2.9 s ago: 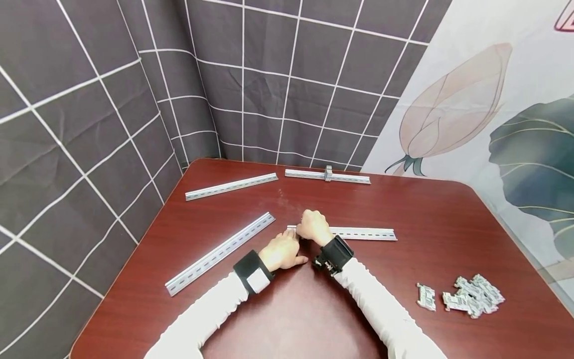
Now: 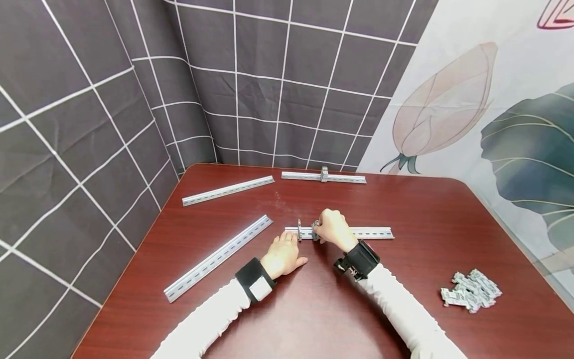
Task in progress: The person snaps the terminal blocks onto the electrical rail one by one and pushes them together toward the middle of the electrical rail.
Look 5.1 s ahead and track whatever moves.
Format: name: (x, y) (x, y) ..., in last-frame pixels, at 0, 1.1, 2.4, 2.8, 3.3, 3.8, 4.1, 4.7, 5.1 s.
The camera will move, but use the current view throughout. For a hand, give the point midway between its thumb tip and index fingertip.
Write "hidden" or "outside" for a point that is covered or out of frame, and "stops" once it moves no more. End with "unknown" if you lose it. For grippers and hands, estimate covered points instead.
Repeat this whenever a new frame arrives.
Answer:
gray terminal block: (454, 297) (454, 297) hidden (379, 231) (375, 224) (375, 217) (376, 217) (378, 207) (375, 208)

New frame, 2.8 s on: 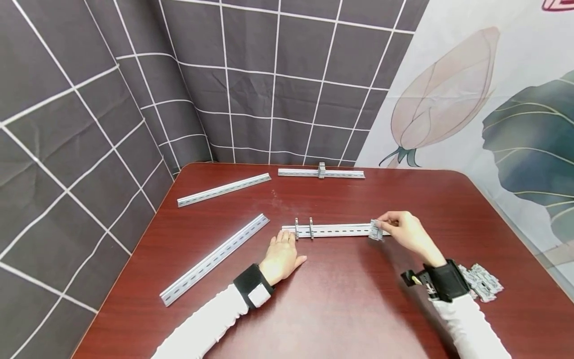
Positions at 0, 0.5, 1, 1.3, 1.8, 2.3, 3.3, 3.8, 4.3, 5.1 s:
gray terminal block: (377, 229) (372, 222) (373, 215) (373, 215) (375, 205) (372, 205) (370, 204) (369, 216) (370, 217) (370, 228)
right hand: (382, 226) (376, 221) (379, 215) (381, 218) (379, 203) (376, 205) (375, 202) (373, 214) (376, 217) (380, 233)

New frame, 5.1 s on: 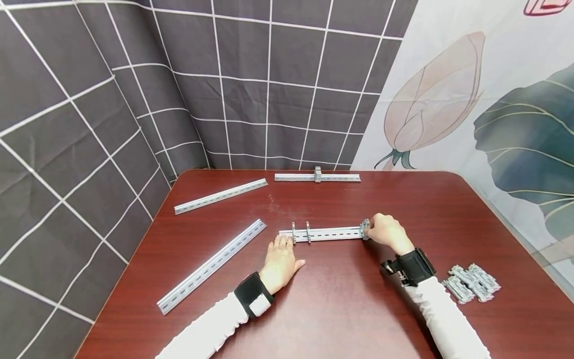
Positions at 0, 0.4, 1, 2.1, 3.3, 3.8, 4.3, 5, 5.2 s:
gray terminal block: (365, 229) (363, 227) (361, 226) (361, 227) (348, 226) (341, 227) (335, 227) stops
right hand: (376, 234) (372, 232) (372, 230) (367, 234) (358, 234) (350, 234) (343, 235) (338, 236) (337, 235)

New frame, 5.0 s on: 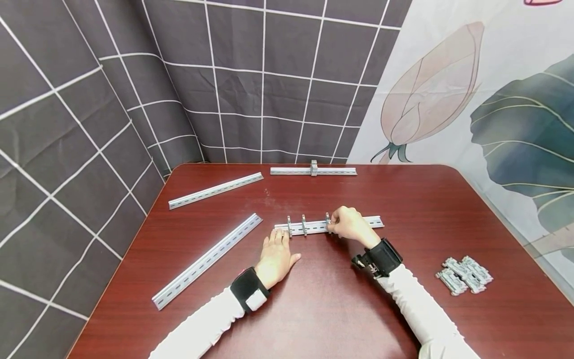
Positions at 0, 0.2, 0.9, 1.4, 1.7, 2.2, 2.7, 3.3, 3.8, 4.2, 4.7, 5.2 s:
gray terminal block: (290, 226) (290, 226) (290, 226) (290, 226) (290, 226) (290, 226) (290, 226) (292, 223) (311, 223) (319, 222) (323, 223) (324, 224)
gray terminal block: (304, 225) (304, 225) (304, 224) (308, 223) (314, 223) (325, 221) stops
right hand: (334, 230) (333, 230) (311, 231) (315, 231) (322, 231) (334, 229) (317, 224) (298, 230) (317, 230) (327, 228) (331, 228) (333, 235)

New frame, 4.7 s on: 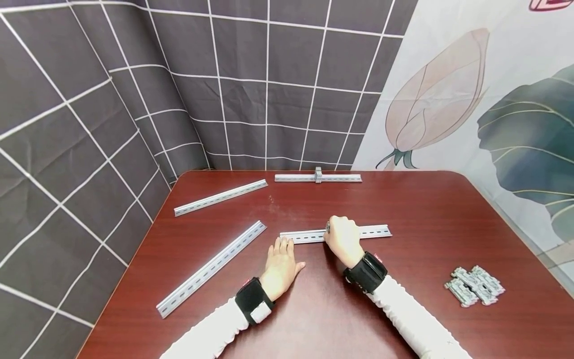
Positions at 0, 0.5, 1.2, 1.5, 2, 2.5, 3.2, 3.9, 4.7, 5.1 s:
slotted silver electrical rail: (335, 234) (335, 234) (335, 235) (332, 228) (329, 216) (326, 205) (325, 195) (324, 189) stops
gray terminal block: (327, 229) (328, 230) (328, 233) (326, 226) (323, 214) (320, 203) (319, 192) (318, 185) stops
gray terminal block: (331, 231) (331, 231) (331, 233) (329, 226) (324, 214) (322, 203) (322, 192) (321, 185) stops
gray terminal block: (334, 230) (334, 230) (334, 233) (332, 225) (327, 214) (325, 203) (324, 192) (322, 185) stops
left hand: (301, 254) (301, 255) (304, 253) (305, 248) (303, 235) (306, 222) (306, 209) (303, 199) (265, 245) (210, 281)
right hand: (335, 235) (338, 242) (365, 247) (364, 240) (359, 229) (355, 218) (351, 205) (352, 199) (299, 230) (264, 239)

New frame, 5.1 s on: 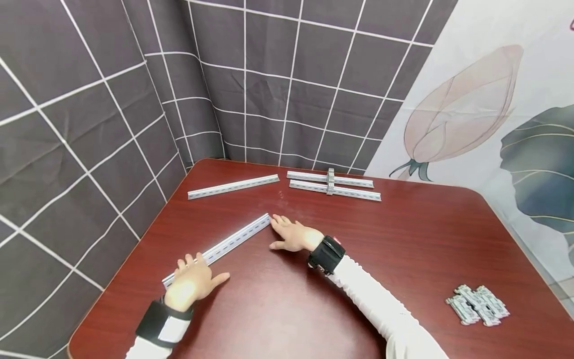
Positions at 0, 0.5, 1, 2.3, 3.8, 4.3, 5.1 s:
slotted silver electrical rail: (222, 248) (217, 253) (232, 245) (311, 224) (332, 231) stops
gray terminal block: (462, 310) (462, 310) (462, 310) (462, 310) (462, 310) (462, 310) (453, 301)
left hand: (217, 266) (203, 280) (219, 274) (288, 242) (303, 243) stops
right hand: (273, 233) (255, 232) (269, 228) (347, 225) (380, 229) (456, 294) (454, 301)

